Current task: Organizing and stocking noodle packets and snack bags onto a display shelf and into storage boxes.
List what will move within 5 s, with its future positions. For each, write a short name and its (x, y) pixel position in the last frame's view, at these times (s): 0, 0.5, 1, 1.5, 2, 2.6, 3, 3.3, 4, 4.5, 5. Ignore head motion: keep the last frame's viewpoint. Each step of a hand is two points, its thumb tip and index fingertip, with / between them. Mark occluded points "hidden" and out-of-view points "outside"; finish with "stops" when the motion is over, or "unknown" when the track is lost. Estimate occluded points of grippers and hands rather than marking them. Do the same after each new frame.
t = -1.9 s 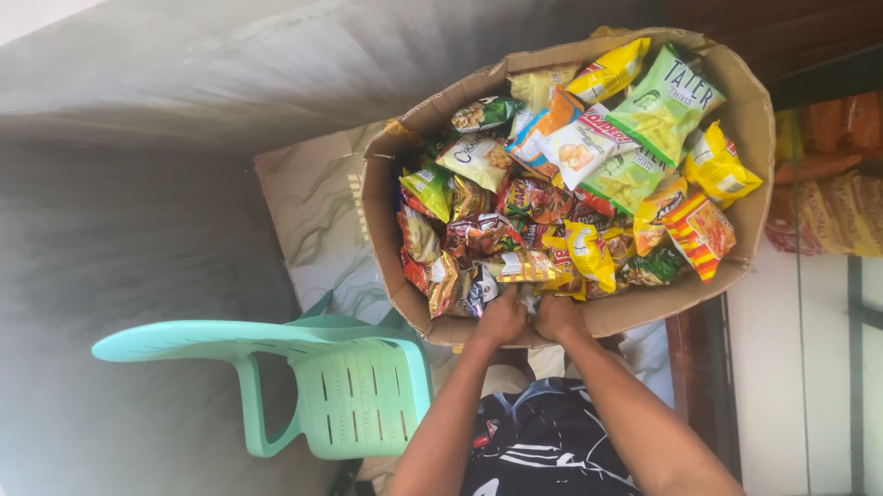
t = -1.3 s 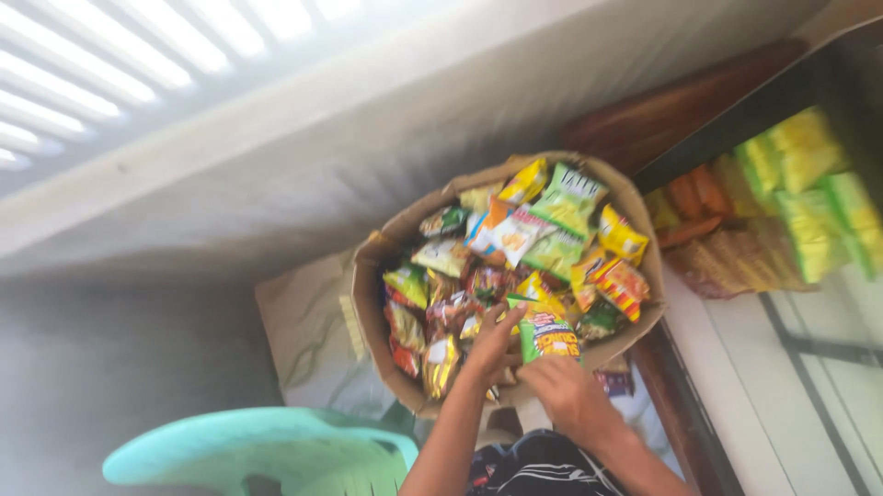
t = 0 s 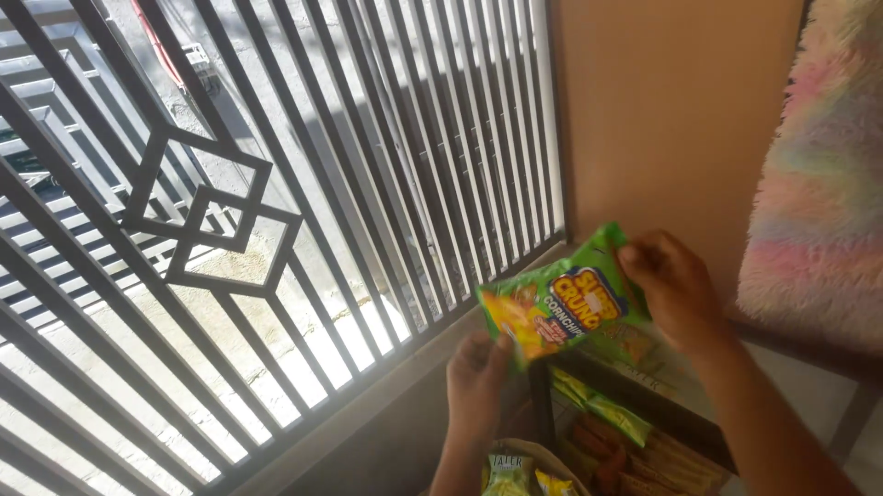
green Super Crunch corn chips bag: (563, 300) (549, 284) (531, 308) (501, 340) (614, 481) (671, 388) (642, 331) (630, 322) (626, 321) (623, 319) hidden
left hand: (504, 344)/(507, 346) (569, 371)/(486, 319) (550, 352)/(527, 319) (511, 386)/(512, 369) (562, 470)/(540, 458) (612, 388)/(607, 369) (622, 339)/(617, 319) (624, 329)/(613, 310) (619, 327)/(607, 305) (595, 353)/(585, 337) outside
right hand: (628, 255)/(627, 257) (537, 239)/(545, 239) (519, 268)/(517, 251) (522, 447)/(520, 359) (640, 487)/(623, 488) (696, 396)/(691, 399) (660, 333)/(657, 338) (652, 332)/(670, 330) (639, 343)/(650, 335) (641, 359)/(651, 345) outside/(601, 477)

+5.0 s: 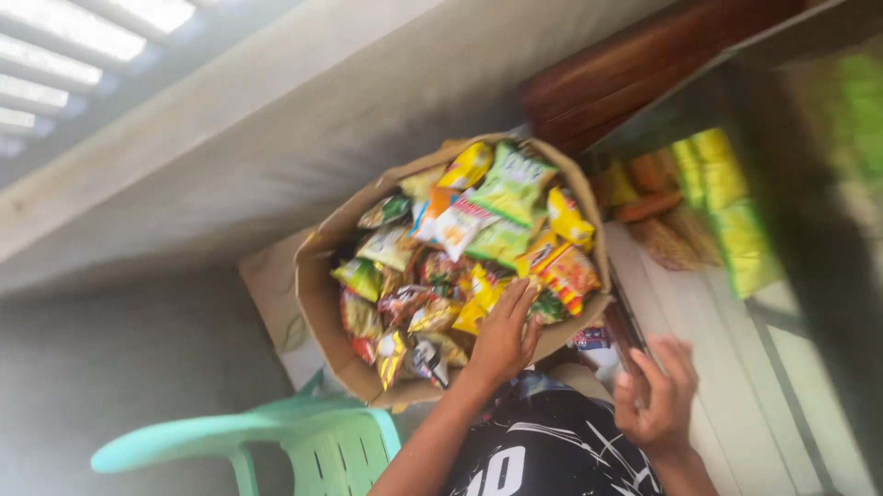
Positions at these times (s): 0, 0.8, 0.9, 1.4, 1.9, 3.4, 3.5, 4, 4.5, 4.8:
dark blue and silver snack packet: (428, 361) (408, 362) (407, 364) (418, 329) (423, 349) stops
red and yellow striped snack packet: (568, 276) (568, 276) (568, 276) (568, 276) (568, 276) (527, 263) (484, 245) (464, 268) stops
yellow-orange Magic snack packet: (538, 252) (538, 252) (538, 252) (538, 252) (538, 252) (538, 252) (538, 252) (546, 259) (481, 278) (487, 283)
left hand: (538, 317)/(531, 287) (392, 369)/(392, 356) (392, 372)/(391, 361) (424, 360)/(410, 332) (378, 348)/(372, 334) (543, 319)/(536, 302) (545, 312)/(539, 295) (540, 289)/(510, 264) (484, 300)/(474, 295) (504, 301)/(528, 312)
right hand: (624, 373)/(644, 350) (452, 368)/(455, 353) (453, 366)/(456, 350) (452, 346)/(448, 331) (467, 320)/(465, 311) (538, 287)/(551, 267) (517, 300)/(527, 269) (563, 271)/(583, 246) (563, 291)/(561, 270) (563, 319)/(548, 287)

